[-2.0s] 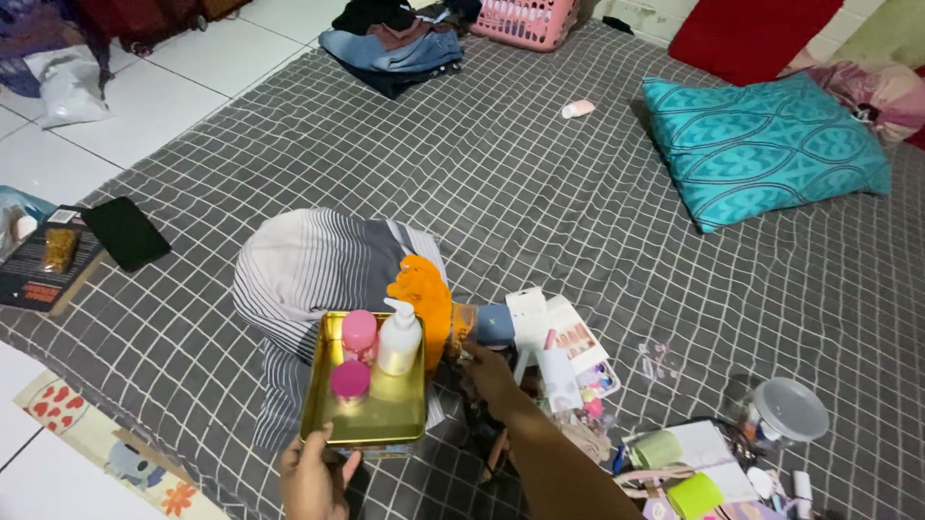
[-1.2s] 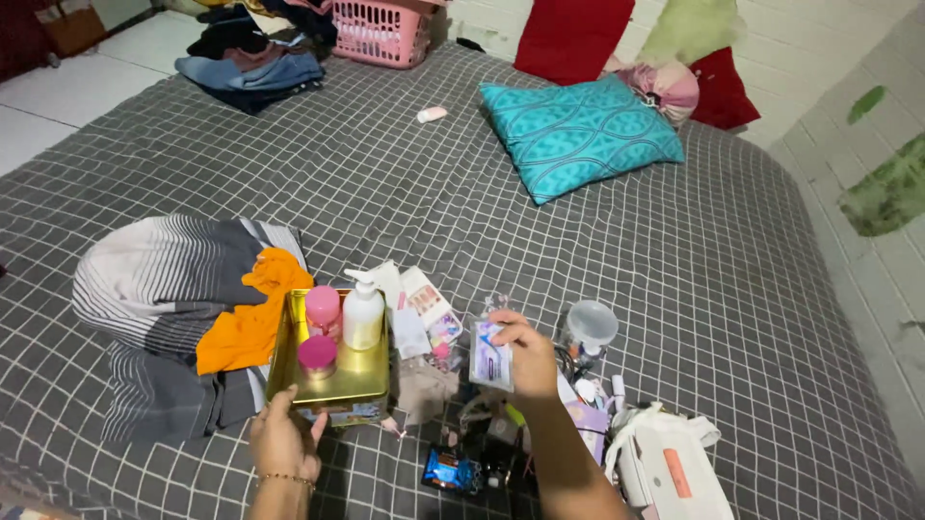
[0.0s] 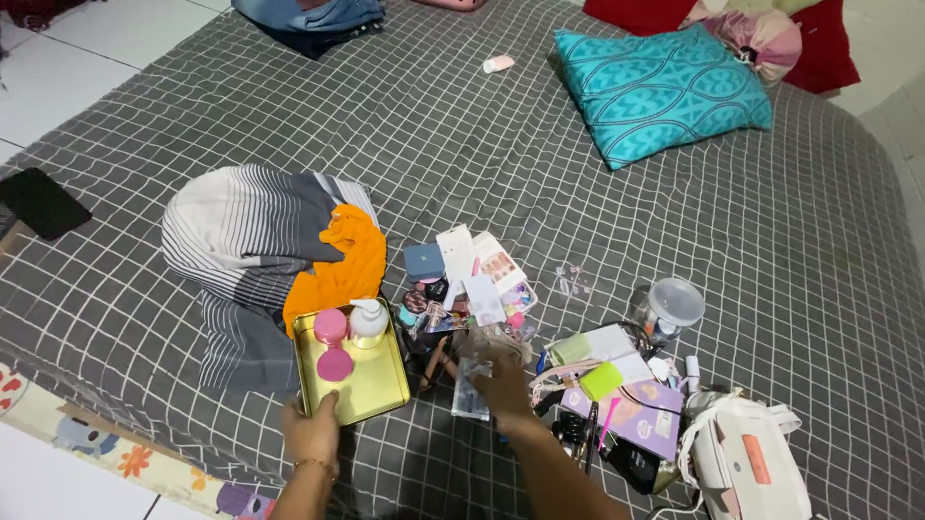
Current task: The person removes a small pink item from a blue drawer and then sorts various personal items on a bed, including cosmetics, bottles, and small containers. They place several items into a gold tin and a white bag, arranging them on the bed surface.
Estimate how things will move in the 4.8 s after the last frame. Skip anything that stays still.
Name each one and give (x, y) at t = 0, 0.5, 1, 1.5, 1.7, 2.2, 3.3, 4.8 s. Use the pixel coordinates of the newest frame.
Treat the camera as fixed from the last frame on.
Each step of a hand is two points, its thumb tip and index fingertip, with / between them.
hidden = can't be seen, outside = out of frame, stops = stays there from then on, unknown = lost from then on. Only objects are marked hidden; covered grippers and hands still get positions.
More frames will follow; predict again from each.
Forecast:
magenta lidded jar: (334, 364) (316, 359) stops
white and purple spouted sachet: (473, 389) (415, 402) (337, 398) (247, 431) (273, 421) (308, 411) (297, 387) (363, 384)
blue square compact: (423, 261) (423, 261) (423, 261) (416, 258) (401, 259) (407, 256) (338, 381) hidden
left hand: (335, 392)/(305, 398) (411, 381)/(414, 367) (324, 378)/(329, 377) (235, 417)/(221, 442) (259, 403)/(268, 402) (299, 397)/(307, 392) (282, 377)/(290, 376) (357, 372)/(360, 369)
right hand: (473, 377)/(475, 361) (405, 380)/(420, 367) (428, 292)/(431, 274) (406, 268)/(400, 249) (415, 271)/(413, 272) (392, 277)/(410, 248) (355, 387)/(344, 367) (534, 330)/(540, 307)

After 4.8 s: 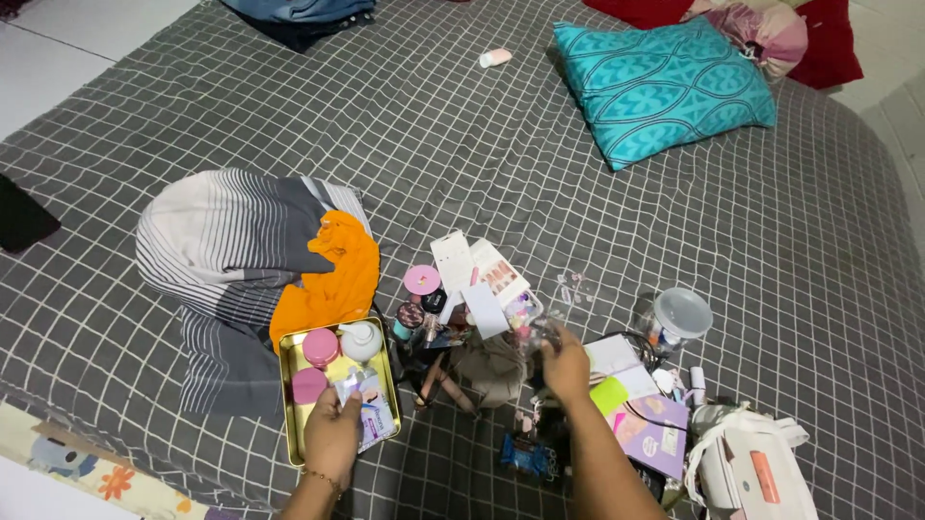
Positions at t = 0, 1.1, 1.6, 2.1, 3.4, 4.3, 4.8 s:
white and purple spouted sachet: (364, 407) (335, 408) (327, 416) (346, 415) (375, 412) (409, 405) (502, 396)
thin pink stick: (473, 277) (473, 277) (489, 303) (551, 293) hidden hidden hidden
small white card: (484, 309) (509, 291) hidden hidden hidden hidden hidden
left hand: (358, 394)/(360, 390) (331, 408)/(325, 399) (321, 413)/(315, 402) (339, 411)/(333, 402) (369, 407)/(366, 397) (404, 398)/(398, 385) (495, 384)/(491, 349)
right hand: (544, 343)/(549, 318) (509, 306)/(503, 286) (479, 329)/(480, 329) (541, 313)/(523, 314) (454, 387)/(445, 396) (511, 407)/(465, 384) (512, 423)/(524, 378)

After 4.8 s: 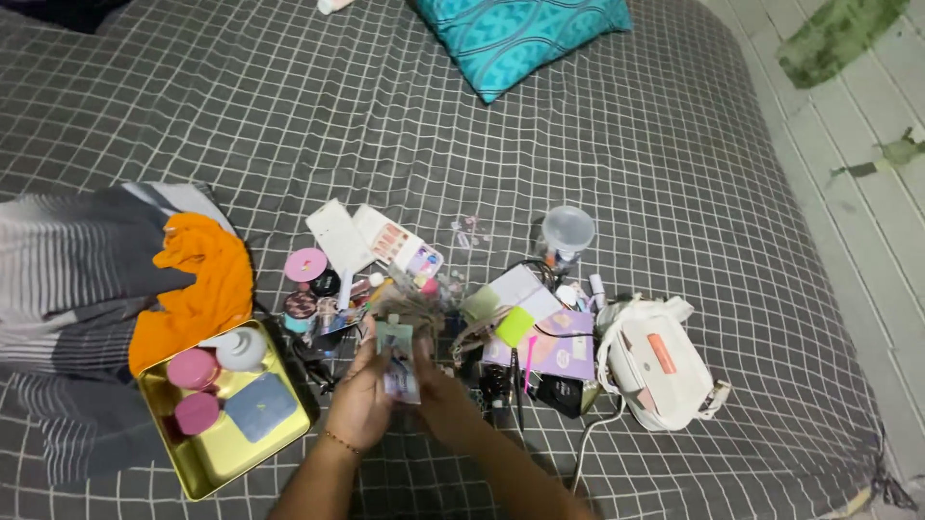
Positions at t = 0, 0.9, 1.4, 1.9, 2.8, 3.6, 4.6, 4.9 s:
white and purple spouted sachet: (397, 361) (408, 370) (391, 379) (389, 381) (289, 397) (163, 468) (147, 480) (137, 481)
black and pink makeup tubes: hidden (519, 358) (504, 349) (489, 339) (355, 334) (83, 429) (183, 460) (180, 458)
left hand: (385, 352)/(378, 318) (405, 358)/(405, 355) (387, 364)/(395, 365) (384, 366)/(392, 364) (277, 385)/(285, 384) (153, 464)/(158, 456) (128, 478)/(143, 456) (118, 475)/(129, 464)
right hand: (406, 386)/(412, 337) (511, 363)/(514, 367) (521, 380)/(516, 373) (480, 352)/(504, 315) (347, 367)/(348, 364) (158, 470)/(147, 429) (236, 469)/(220, 448) (246, 454)/(217, 446)

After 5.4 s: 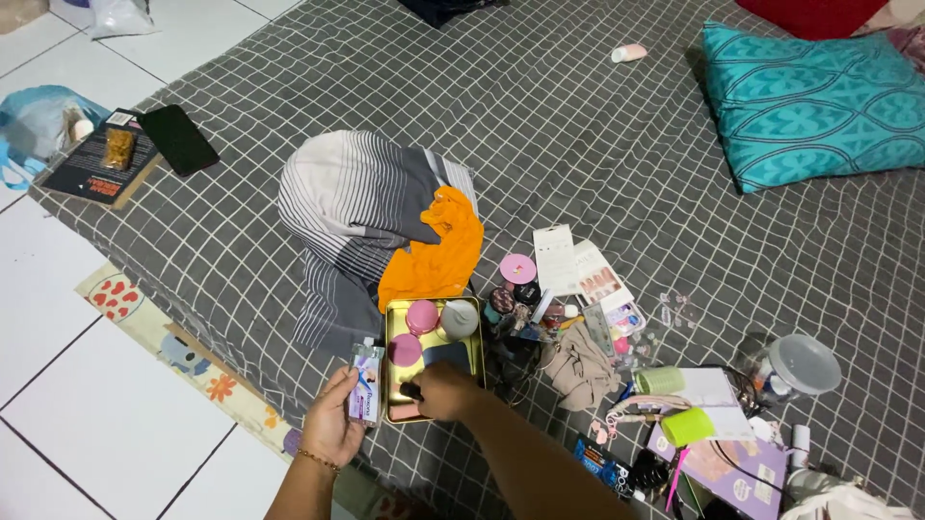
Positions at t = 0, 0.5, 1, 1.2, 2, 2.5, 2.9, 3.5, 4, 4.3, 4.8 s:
white and purple spouted sachet: (366, 383) (372, 383) (401, 377) (433, 380) (508, 414) (472, 407) (468, 404) (400, 396) (416, 347) (393, 356) (432, 363)
black and pink makeup tubes: (409, 399) (409, 408) (428, 408) stops
small clear perfume bottle: hidden hidden hidden hidden hidden hidden hidden hidden (570, 337) (562, 364) (596, 375)
colorful blue and red packet: hidden hidden hidden hidden (551, 339) (551, 338) (586, 348) stops
left hand: (356, 373)/(359, 374) (361, 373)/(367, 366) (393, 372)/(396, 370) (425, 374)/(426, 373) (502, 409)/(498, 412) (468, 402)/(443, 414) (463, 400)/(439, 410) (397, 390)/(397, 382) (413, 371)/(414, 341) (387, 351)/(394, 343) (431, 359)/(443, 342)
right hand: (426, 408)/(417, 397) (412, 422)/(400, 403) (439, 360)/(428, 363) (445, 381)/(439, 379) (516, 394)/(525, 407) (557, 361)/(548, 345) (582, 359)/(585, 360) (517, 339)/(539, 310) (565, 343)/(589, 324) (563, 360)/(566, 312) (600, 364)/(577, 302)

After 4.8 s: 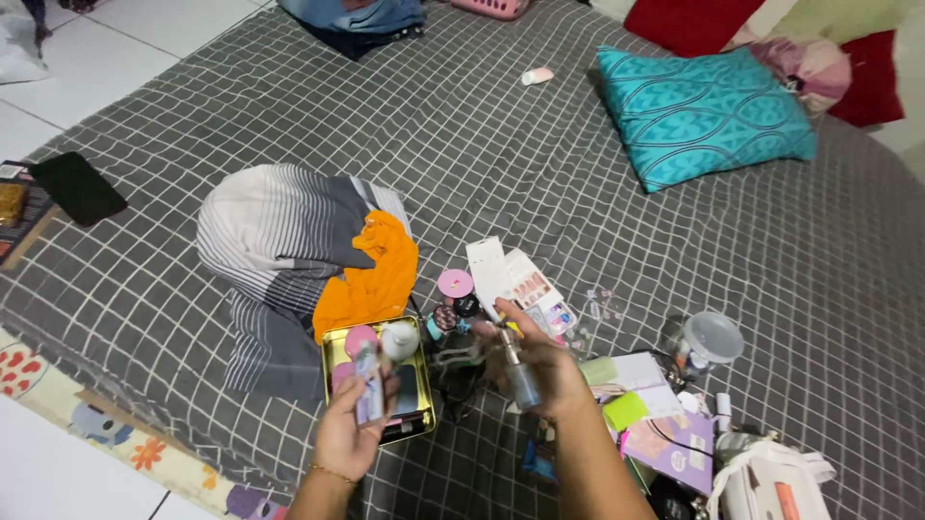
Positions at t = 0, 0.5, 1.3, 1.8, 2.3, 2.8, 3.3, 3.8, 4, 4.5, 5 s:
white and purple spouted sachet: (369, 384) (480, 385) (471, 340) (465, 380) (280, 406) (292, 412) (309, 413) (307, 417) (316, 411) (324, 402) (333, 410)
small clear perfume bottle: (519, 370) (576, 394) (574, 391) (570, 361) (376, 367) (329, 348) (333, 360) (335, 353) hidden hidden hidden
left hand: (366, 380)/(379, 362) (480, 366)/(510, 356) (467, 330)/(482, 322) (481, 375)/(476, 368) (268, 409)/(269, 411) (276, 414)/(270, 415) (297, 413)/(295, 406) (299, 416)/(305, 402) (309, 412)/(314, 399) (319, 402)/(329, 389) (366, 401)/(362, 390)
right hand: (520, 359)/(496, 305) (575, 385)/(540, 319) (574, 437)/(561, 361) (547, 380)/(558, 355) (372, 376)/(385, 365) (339, 350)/(327, 359) (340, 365)/(340, 370) (340, 354)/(343, 350) (367, 366)/(362, 370) (368, 383)/(370, 377) (369, 366)/(365, 367)

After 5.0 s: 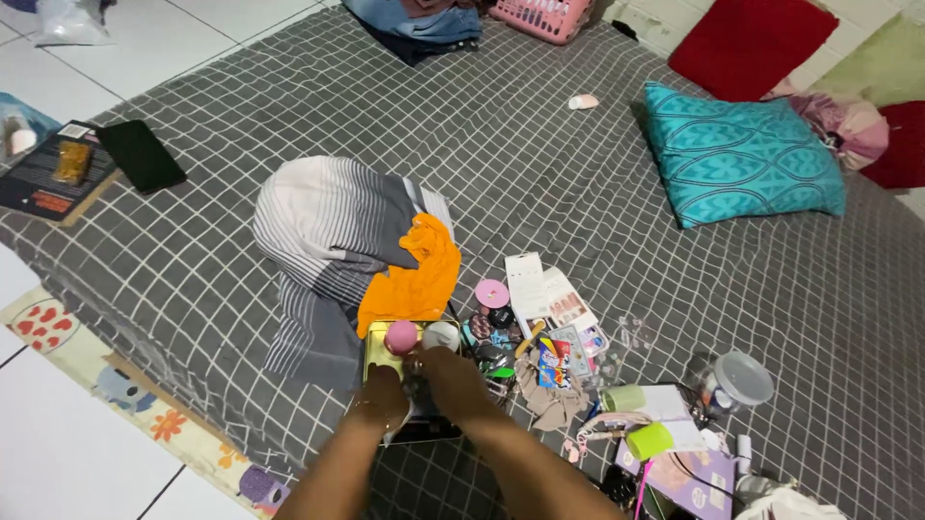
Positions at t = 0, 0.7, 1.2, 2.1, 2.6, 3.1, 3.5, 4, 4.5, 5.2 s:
white and purple spouted sachet: (379, 402) (390, 414) (471, 412) (617, 445) (604, 426) (477, 349) (351, 381) (360, 397) (392, 388) (461, 398)
black compact case: hidden hidden outside outside (724, 492) (609, 391) (441, 393) (421, 398) (436, 401) hidden
left hand: (399, 397)/(394, 386) (383, 416)/(378, 411) (466, 406)/(461, 412) (622, 438)/(611, 427) (604, 419)/(596, 419) (469, 346)/(466, 336) (342, 386)/(343, 387) (351, 397)/(354, 399) (384, 390)/(385, 386) (455, 387)/(456, 392)
right hand: (421, 363)/(417, 364) (398, 377)/(387, 365) (501, 379)/(496, 387) (686, 519)/outside (692, 482)/(698, 473) (613, 374)/(581, 382) (450, 398)/(449, 377) (442, 380)/(432, 372) (430, 369)/(425, 362) (469, 395)/(469, 396)

